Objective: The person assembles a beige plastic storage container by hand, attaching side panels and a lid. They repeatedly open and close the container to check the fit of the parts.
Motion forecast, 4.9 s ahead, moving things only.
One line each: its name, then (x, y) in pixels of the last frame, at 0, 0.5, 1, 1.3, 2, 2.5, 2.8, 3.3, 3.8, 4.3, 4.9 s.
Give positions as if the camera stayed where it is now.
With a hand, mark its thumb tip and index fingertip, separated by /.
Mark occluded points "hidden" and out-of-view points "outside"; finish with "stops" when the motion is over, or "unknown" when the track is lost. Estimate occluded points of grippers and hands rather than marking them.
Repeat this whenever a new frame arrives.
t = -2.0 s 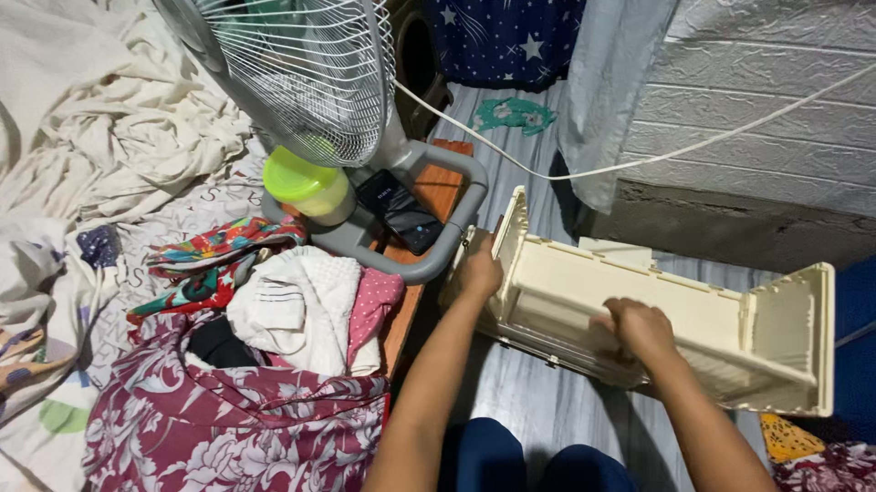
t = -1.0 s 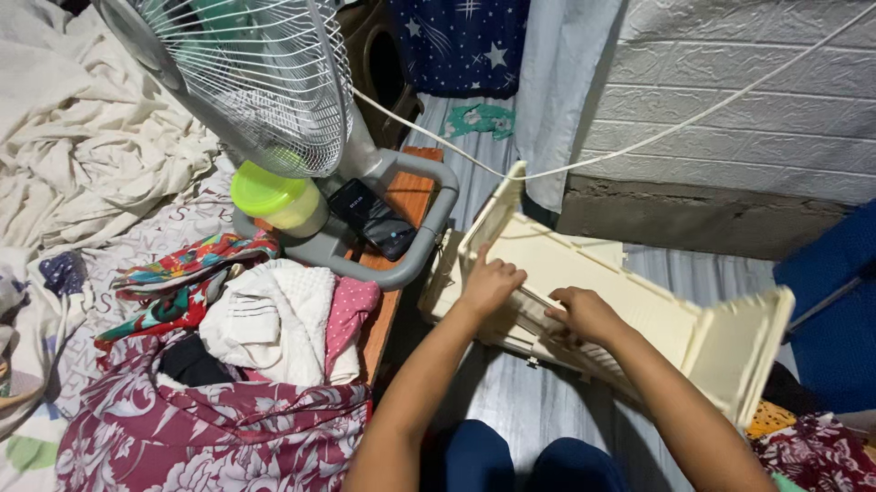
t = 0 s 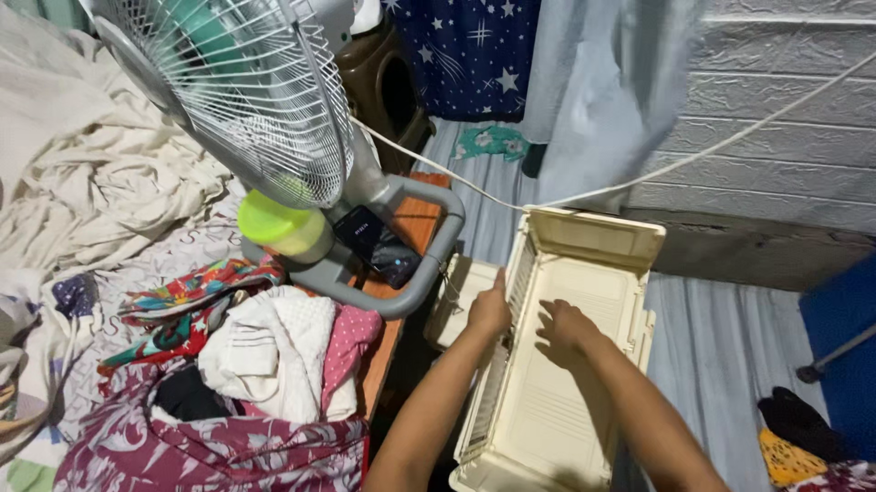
beige folding storage crate: (558, 355) (571, 344) (576, 344) (574, 346) (567, 373) (564, 380) (567, 373) (567, 373) (607, 343) (679, 312) (637, 311)
left hand: (499, 305)/(497, 265) (534, 309)/(531, 268) (610, 347)/(600, 300) (599, 370)/(587, 332) (519, 324)/(523, 293) (521, 371)/(539, 335) (514, 380)/(512, 344) (518, 384)/(506, 349) (542, 332)/(533, 309) (560, 322)/(527, 304) (524, 321)/(504, 296)
right hand: (543, 342)/(544, 299) (598, 285)/(604, 271) (650, 247)/(651, 221) (657, 255)/(654, 229) (623, 343)/(621, 322) (611, 375)/(609, 341) (605, 373)/(622, 337) (606, 361)/(642, 358) (660, 344)/(644, 345) (706, 341)/(694, 330) (662, 345)/(662, 332)

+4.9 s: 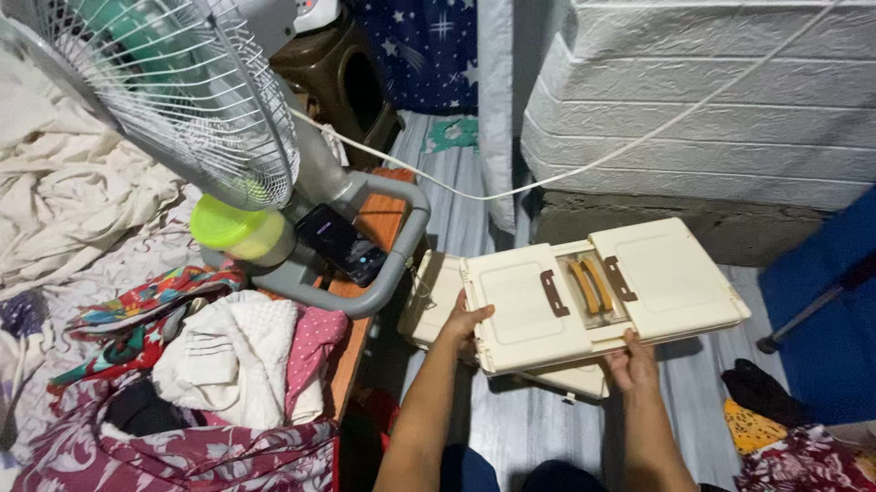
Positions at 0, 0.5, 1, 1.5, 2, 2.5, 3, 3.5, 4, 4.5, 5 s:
beige folding storage crate: (600, 294) (536, 298) (522, 302) (513, 312) (441, 316) stops
left hand: (493, 310)/(474, 287) (501, 343)/(509, 311) (470, 345)/(479, 316) (465, 358)/(479, 324) (594, 392)/(610, 342) outside unknown
right hand: (625, 325)/(625, 313) (546, 331)/(545, 325) (518, 346)/(522, 339) (541, 372)/(541, 386) (671, 388)/(666, 385) outside unknown

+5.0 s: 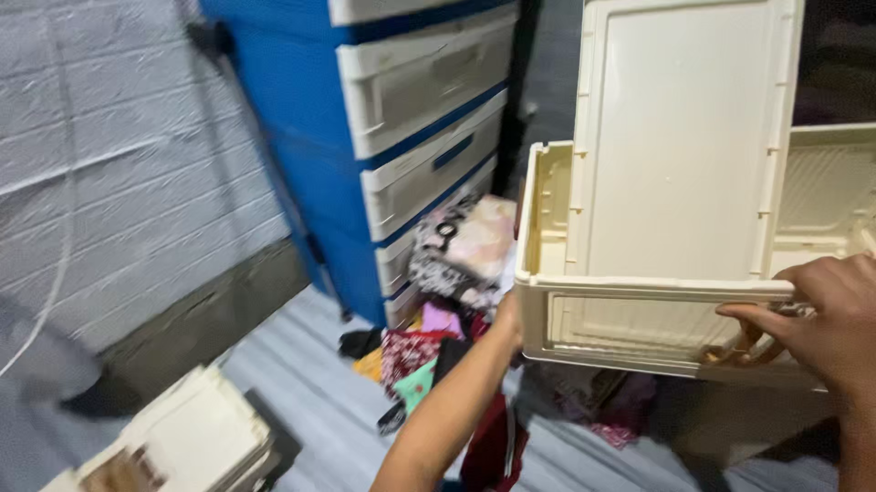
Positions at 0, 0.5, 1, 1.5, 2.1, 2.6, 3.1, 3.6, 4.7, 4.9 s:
beige folding storage crate: (712, 273) (466, 261) (253, 341) (185, 395) (163, 401) (151, 409) (143, 422) (161, 422) (176, 401) (176, 403)
beige rectangular plastic lid: (682, 150) (376, 189) (121, 323) (53, 380) (5, 400) (82, 386) (130, 273) (286, 189) (368, 292) (368, 293)
left hand: (531, 272)/(556, 275) (324, 319)/(346, 301) (105, 479)/(133, 460) outside (109, 487)/(84, 464) (139, 470)/(143, 450) (176, 440)/(172, 408) (243, 407)/(247, 385) (252, 393)/(257, 380) (252, 394)/(256, 382)
right hand: (731, 319)/(781, 302) (477, 316)/(502, 284) (233, 417)/(245, 383) (161, 458)/(164, 429) (165, 460)/(167, 431) (168, 373)/(185, 359) (220, 308)/(233, 297) (354, 240)/(363, 230) (393, 329)/(401, 320) (390, 328)/(406, 315)

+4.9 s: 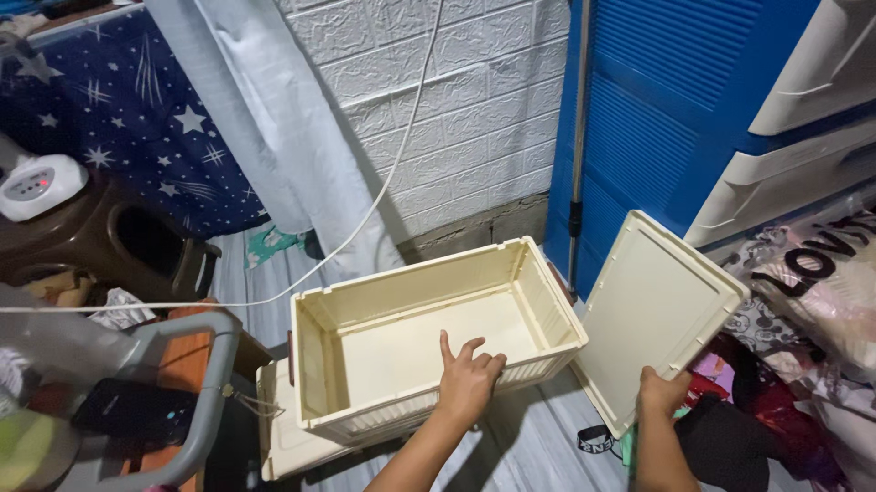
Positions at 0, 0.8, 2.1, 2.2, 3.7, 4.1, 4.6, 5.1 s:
beige rectangular plastic lid: (654, 317) (645, 350) (446, 441) stops
left hand: (494, 368)/(501, 358) (491, 366)/(494, 360) (313, 375)/(300, 342) (311, 374)/(298, 341) (407, 381)/(408, 381) (419, 378)/(408, 376) (312, 371)/(291, 330) (316, 372)/(295, 334)
right hand: (647, 361)/(675, 355) (686, 345)/(769, 350) (504, 334)/(508, 316) (471, 361)/(473, 337) (448, 375)/(450, 359) (446, 376)/(450, 359) (396, 396)/(404, 370) (329, 411)/(347, 397)

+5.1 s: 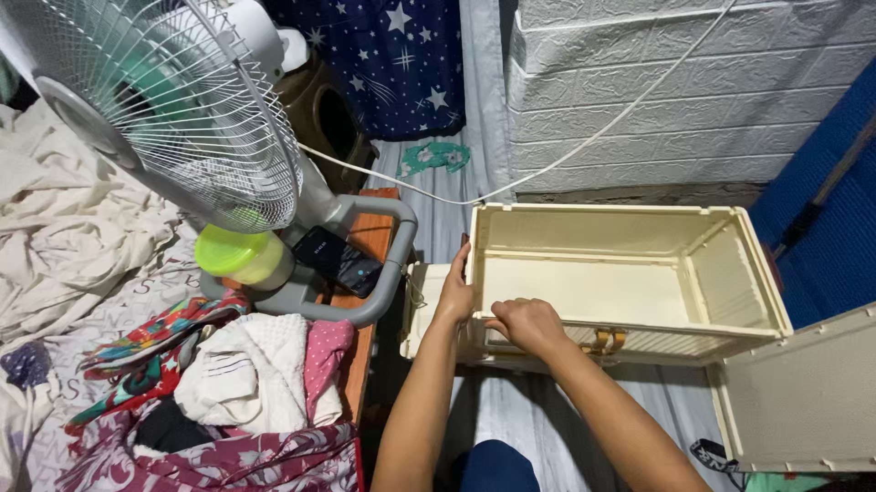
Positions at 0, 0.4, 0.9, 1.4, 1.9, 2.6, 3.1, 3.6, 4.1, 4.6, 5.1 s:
beige folding storage crate: (616, 284) (616, 284) (612, 275) (611, 274) (593, 276) (588, 285) (564, 284) stops
left hand: (481, 285)/(470, 244) (481, 280)/(467, 242) (481, 284)/(466, 246) (474, 288)/(464, 246) (468, 280)/(455, 243) (443, 254)/(449, 224) (618, 325)/(622, 299) (691, 364)/(679, 353) (691, 360)/(679, 354) (690, 356)/(681, 349) (682, 366)/(668, 347)
right hand: (487, 324)/(504, 318) (477, 326)/(488, 315) (477, 327)/(485, 316) (479, 321)/(484, 312) (611, 272)/(625, 255) (742, 335)/(752, 320) (708, 326)/(726, 321) (693, 338)/(701, 321) (697, 342)/(709, 330) (698, 338)/(710, 328) (700, 318)/(711, 325)

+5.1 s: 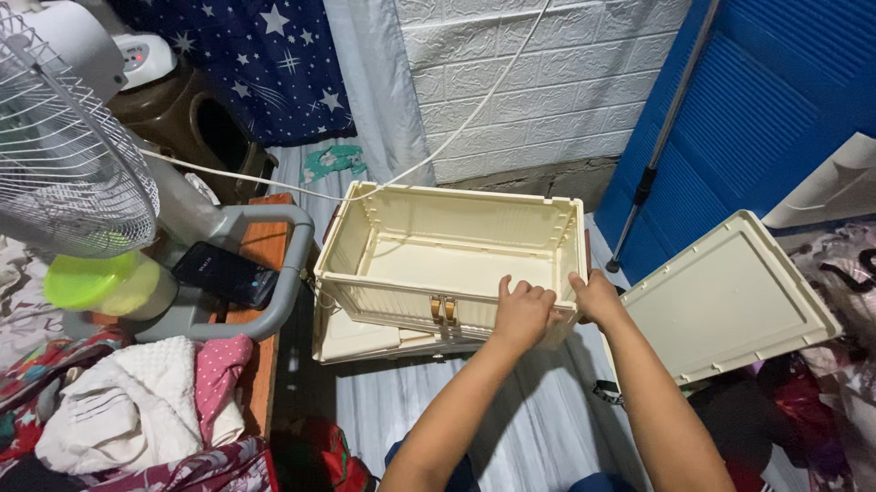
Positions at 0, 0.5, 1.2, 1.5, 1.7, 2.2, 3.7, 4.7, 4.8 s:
beige folding storage crate: (454, 267) (439, 263) (448, 266) (445, 266) (448, 262) (447, 260) (478, 248) stops
left hand: (560, 316)/(548, 303) (537, 287)/(523, 280) (520, 308)/(517, 303) (512, 296)/(514, 292) (520, 276)/(523, 271) (479, 285)/(475, 272) (370, 299)/(367, 266) stops
right hand: (571, 273)/(582, 277) (562, 282)/(575, 284) (565, 274)/(577, 277) (564, 273)/(575, 275) (563, 276)/(576, 277) (542, 273)/(572, 239) (487, 286)/(481, 276) (380, 329)/(384, 313) (382, 331)/(386, 318)

